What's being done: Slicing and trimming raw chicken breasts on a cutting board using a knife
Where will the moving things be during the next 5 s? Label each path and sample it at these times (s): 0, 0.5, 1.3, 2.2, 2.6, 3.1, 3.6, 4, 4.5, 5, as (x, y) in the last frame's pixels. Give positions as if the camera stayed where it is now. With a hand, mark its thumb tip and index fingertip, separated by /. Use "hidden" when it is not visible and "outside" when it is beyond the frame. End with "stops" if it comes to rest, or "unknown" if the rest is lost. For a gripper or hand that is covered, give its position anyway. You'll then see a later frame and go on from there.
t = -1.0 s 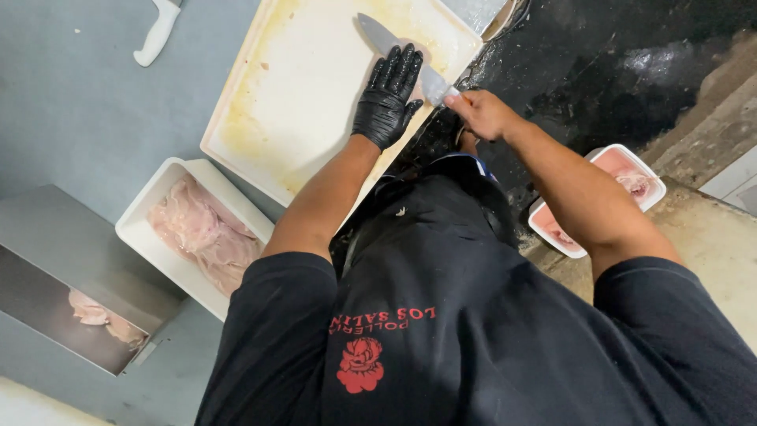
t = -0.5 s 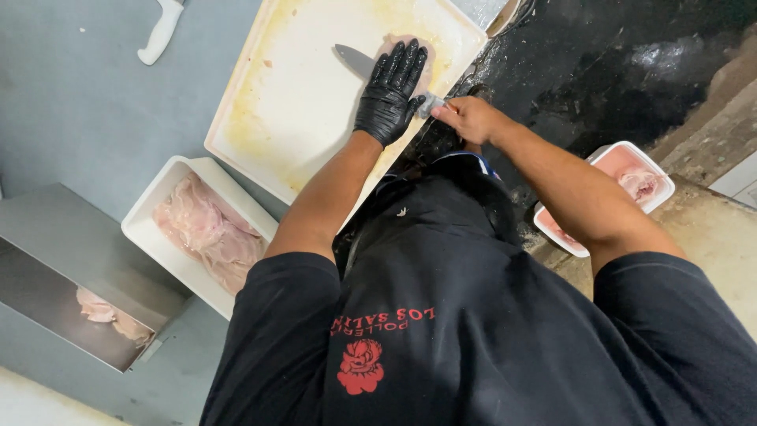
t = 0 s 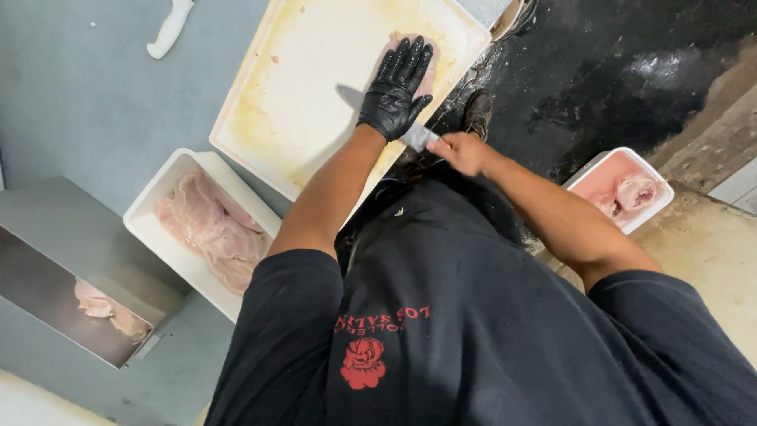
large chef's knife: (402, 128) (460, 156) (476, 105) (434, 74) (431, 84) (410, 96) (411, 132) (437, 176) (473, 143) (472, 109)
thin raw chicken slice: (408, 62) (412, 65) (337, 15) (337, 15) (337, 15) (337, 15) (337, 15) (337, 15) (337, 15) hidden
thin raw chicken slice: hidden hidden hidden (409, 64) (409, 64) (409, 64) (409, 64) (413, 69) (384, 54) (346, 15)
left hand: (430, 94)/(429, 50) (406, 73)/(416, 56) (427, 99)/(426, 59) (426, 103)/(429, 65) (427, 102)/(430, 65) (424, 101)/(430, 65) (426, 104)/(430, 64) (403, 67)/(435, 40) (379, 47)/(381, 35) (416, 98)/(412, 61)
right hand: (428, 147)/(446, 159) (484, 179)/(500, 193) (498, 136)/(502, 155) (453, 98)/(474, 114) (452, 105)/(473, 123) (436, 115)/(461, 127) (429, 145)/(452, 157) (465, 191)/(484, 203) (495, 174)/(504, 192) (492, 143)/(500, 164)

